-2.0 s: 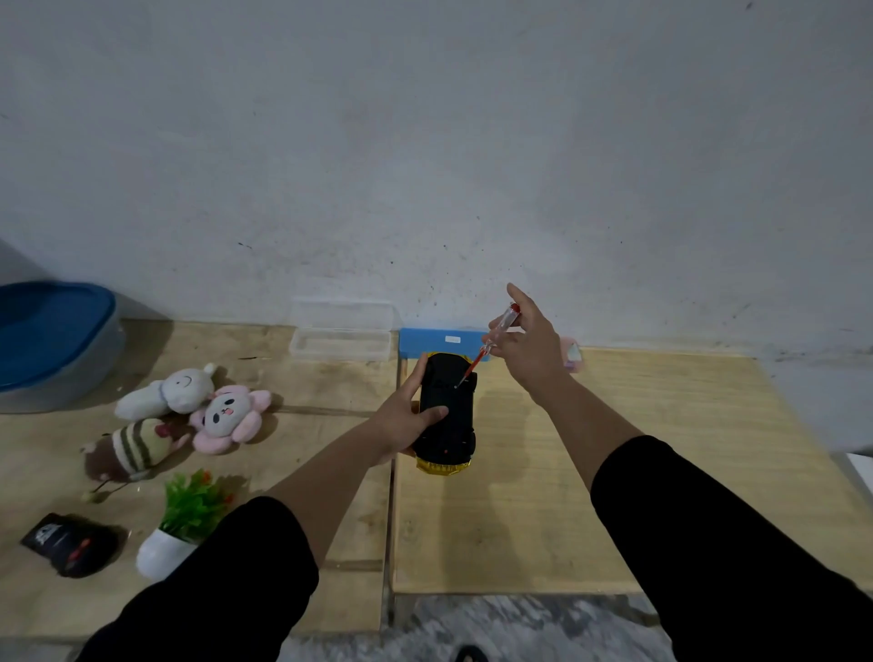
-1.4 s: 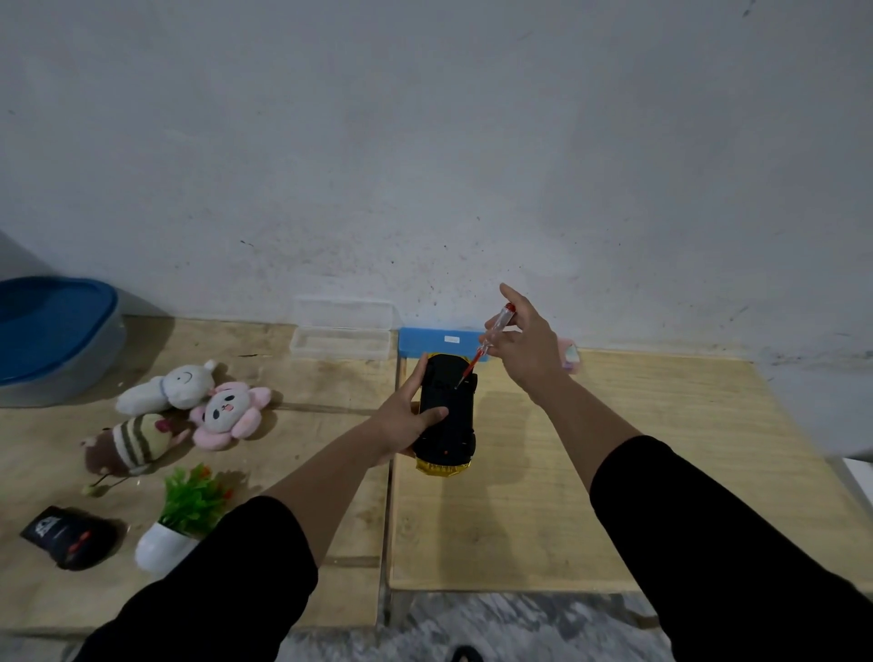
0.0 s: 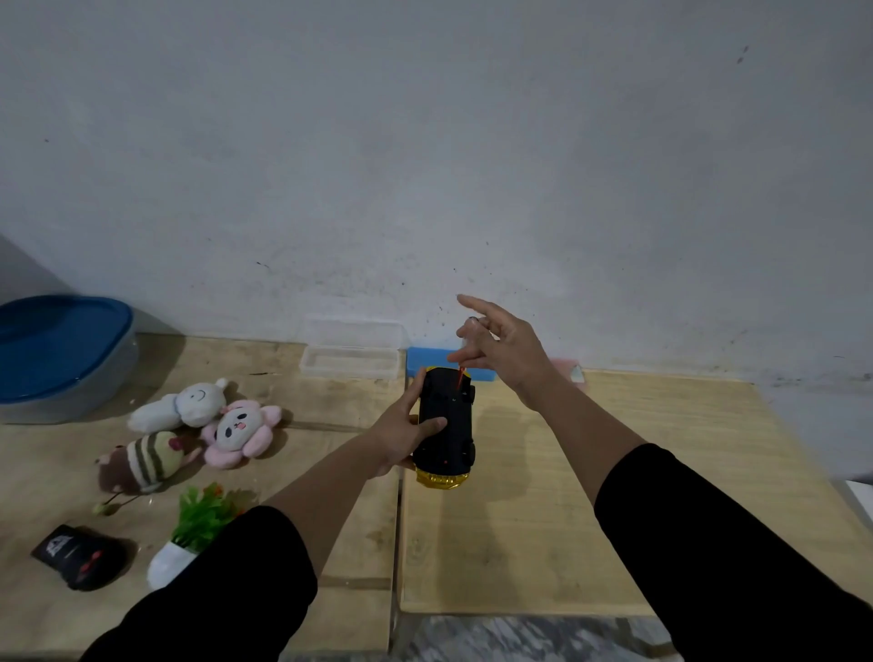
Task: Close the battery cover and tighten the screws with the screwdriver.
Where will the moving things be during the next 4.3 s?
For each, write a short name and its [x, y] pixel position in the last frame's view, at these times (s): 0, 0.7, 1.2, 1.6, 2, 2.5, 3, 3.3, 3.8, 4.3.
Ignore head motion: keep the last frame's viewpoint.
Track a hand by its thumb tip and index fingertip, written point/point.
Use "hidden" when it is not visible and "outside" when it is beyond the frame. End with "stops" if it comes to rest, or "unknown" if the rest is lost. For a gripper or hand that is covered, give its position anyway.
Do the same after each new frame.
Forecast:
gold toy car: [445, 427] [430, 433] [423, 437] [422, 436] [415, 434] [417, 438] [404, 430] [402, 435] [406, 438] [450, 432]
red screwdriver: [467, 354] [452, 362] [442, 365] [438, 364] [440, 357] [429, 366] [434, 359] [425, 359] [430, 360] [471, 361]
left hand: [445, 419]/[420, 367] [435, 424]/[413, 369] [430, 427]/[408, 372] [425, 428]/[410, 370] [419, 426]/[402, 367] [423, 431]/[406, 371] [406, 424]/[389, 364] [407, 427]/[389, 367] [410, 428]/[394, 369] [453, 426]/[438, 364]
right hand: [465, 324]/[453, 309] [439, 331]/[443, 323] [442, 334]/[426, 324] [432, 335]/[420, 319] [430, 333]/[420, 313] [414, 341]/[413, 333] [425, 331]/[427, 325] [419, 333]/[417, 328] [418, 337]/[426, 330] [451, 320]/[480, 328]

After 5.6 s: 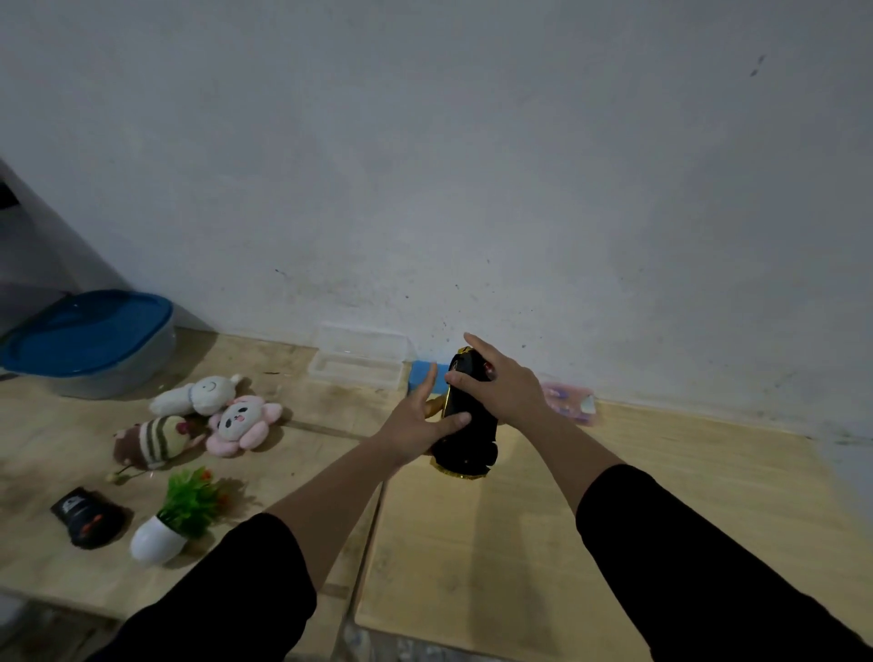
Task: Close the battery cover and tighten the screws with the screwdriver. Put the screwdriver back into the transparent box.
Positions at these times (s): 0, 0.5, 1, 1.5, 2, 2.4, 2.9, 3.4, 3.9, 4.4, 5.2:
gold toy car: [468, 414] [479, 413] [435, 491] [404, 517] [403, 507] [393, 499] stops
red screwdriver: hidden [513, 382] [467, 462] [434, 491] [428, 483] [420, 415] [343, 355] [355, 364] [343, 374] hidden hidden
left hand: [470, 409]/[442, 367] [485, 406]/[462, 363] [446, 515]/[422, 446] [418, 533]/[387, 475] [416, 524]/[387, 469] [380, 456]/[345, 408] [322, 384]/[322, 329] [316, 370]/[324, 322] [327, 364]/[329, 318] [311, 383]/[332, 343] [329, 376]/[339, 346]
right hand: [448, 368]/[466, 328] [482, 367]/[498, 330] [443, 468]/[451, 427] [416, 499]/[414, 463] [414, 489]/[412, 455] [414, 425]/[418, 390] [368, 371]/[335, 348] [343, 378]/[330, 354] [339, 383]/[335, 361] [359, 390]/[369, 352] [351, 371]/[367, 349]

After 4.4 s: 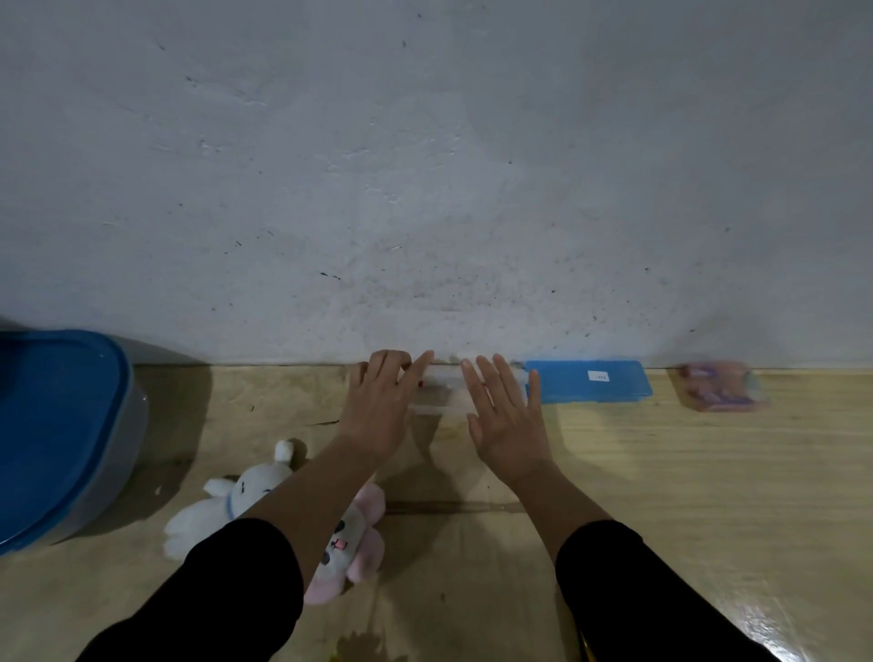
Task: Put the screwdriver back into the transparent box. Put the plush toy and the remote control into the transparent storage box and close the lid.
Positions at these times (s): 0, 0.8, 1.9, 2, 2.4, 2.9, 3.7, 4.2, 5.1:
blue storage box lid: [52, 431] [52, 431] [52, 431] [52, 431] [52, 431] outside outside outside outside
left hand: [399, 430]/[416, 363] [425, 416]/[425, 365] outside outside outside outside outside outside outside
right hand: [471, 426]/[475, 368] [459, 405]/[466, 361] [60, 598]/[46, 487] [26, 588]/outside [11, 555]/outside [31, 525]/[6, 488] outside outside outside/[100, 628]

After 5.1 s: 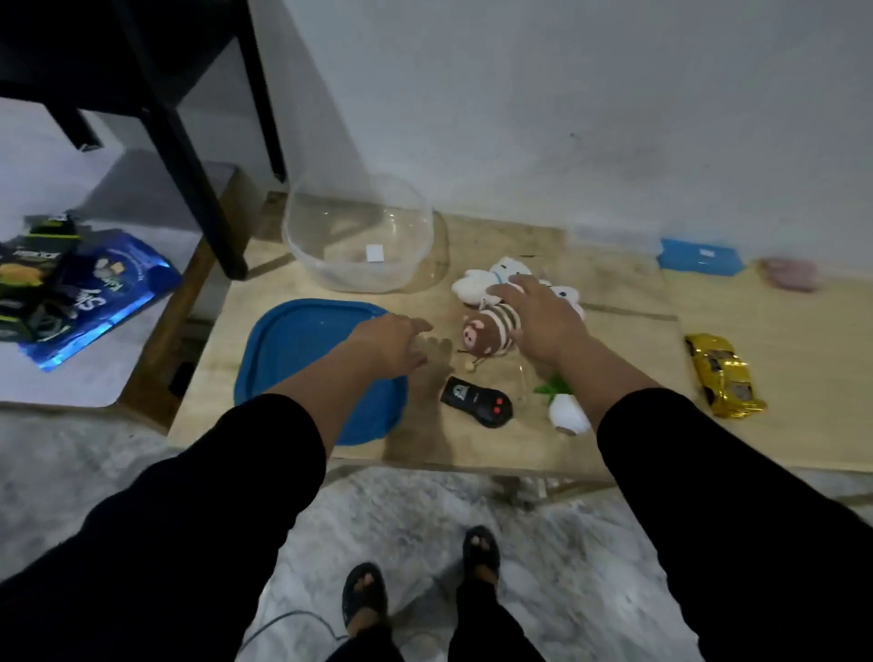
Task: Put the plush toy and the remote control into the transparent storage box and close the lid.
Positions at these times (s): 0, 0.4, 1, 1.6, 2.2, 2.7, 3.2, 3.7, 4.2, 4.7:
white plush toy: [484, 283] [484, 283] [495, 278] [520, 218] [387, 166] [371, 214] [370, 206] stops
pink plush toy: [565, 300] [565, 300] [533, 312] [552, 258] [416, 215] [375, 262] stops
brown striped plush toy: [490, 330] [505, 328] [488, 320] [477, 266] [339, 195] [340, 236] [329, 225] stops
left hand: [428, 351]/[428, 319] [499, 347]/[507, 302] [481, 333]/[489, 287] [477, 277]/[489, 226] [345, 200]/[336, 151] [339, 225]/[340, 200] [385, 217]/[380, 190] [505, 358]/[491, 306] [487, 430]/[539, 353] [487, 416]/[490, 373]
right hand: [509, 326]/[490, 286] [542, 309]/[519, 263] [520, 304]/[493, 275] [549, 246]/[526, 218] [414, 196]/[392, 155] [371, 245]/[371, 190] [433, 210]/[428, 171] [550, 346]/[551, 283] [563, 440]/[548, 355] [568, 425]/[549, 369]

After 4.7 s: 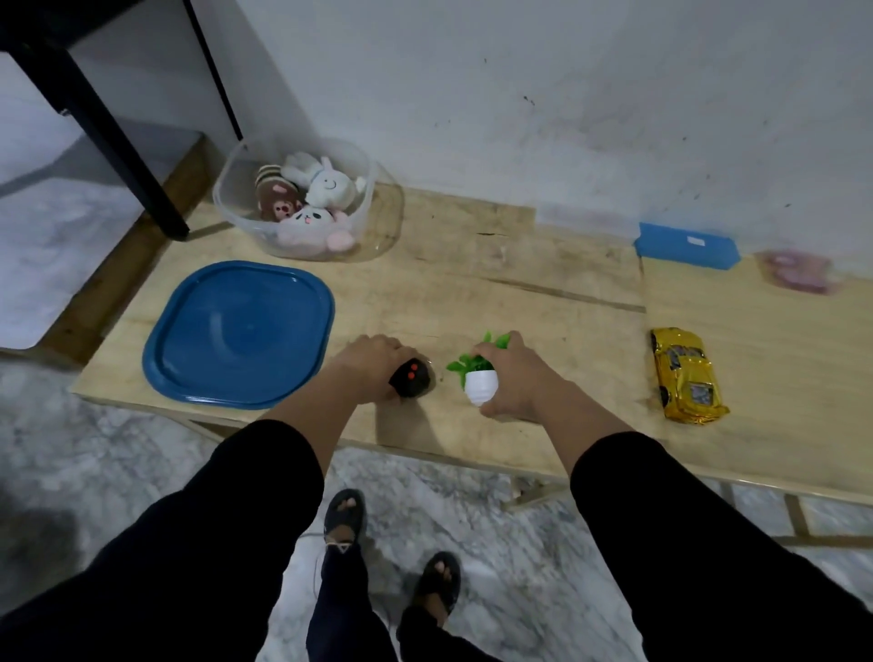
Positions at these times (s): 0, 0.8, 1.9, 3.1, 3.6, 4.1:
blue storage box lid: [239, 333] [239, 333] [239, 333] [239, 333] [239, 343] [241, 305]
black remote control: [406, 377] [304, 175] [278, 165] [284, 185] stops
small plant in white pot: [482, 373] [353, 186] [333, 190] stops
left hand: [400, 395]/[414, 352] [306, 193]/[293, 154] [279, 174]/[258, 133] [205, 339]/[167, 314] [221, 388]/[183, 324] [221, 351]/[184, 275]
right hand: [481, 411]/[472, 350] [357, 217]/[345, 165] [325, 198]/[312, 160] [279, 350]/[292, 309] [271, 386]/[310, 328] [268, 323]/[312, 268]

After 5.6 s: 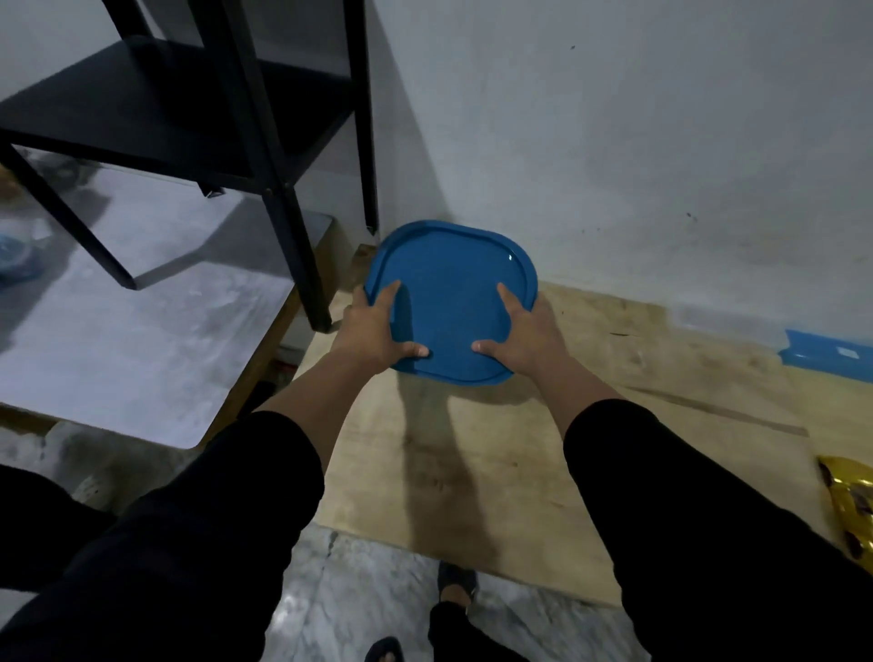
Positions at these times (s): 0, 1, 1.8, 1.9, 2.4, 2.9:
blue storage box lid: [450, 302] [452, 284] [452, 277] [451, 277] stops
left hand: [430, 348]/[393, 278] [432, 305]/[384, 276] [427, 286]/[387, 260] [430, 294]/[390, 260] [439, 304]/[380, 257] [441, 310]/[381, 256]
right hand: [469, 340]/[504, 280] [472, 313]/[504, 272] [451, 315]/[501, 267] [453, 314]/[501, 266] [457, 327]/[494, 265] [463, 331]/[490, 265]

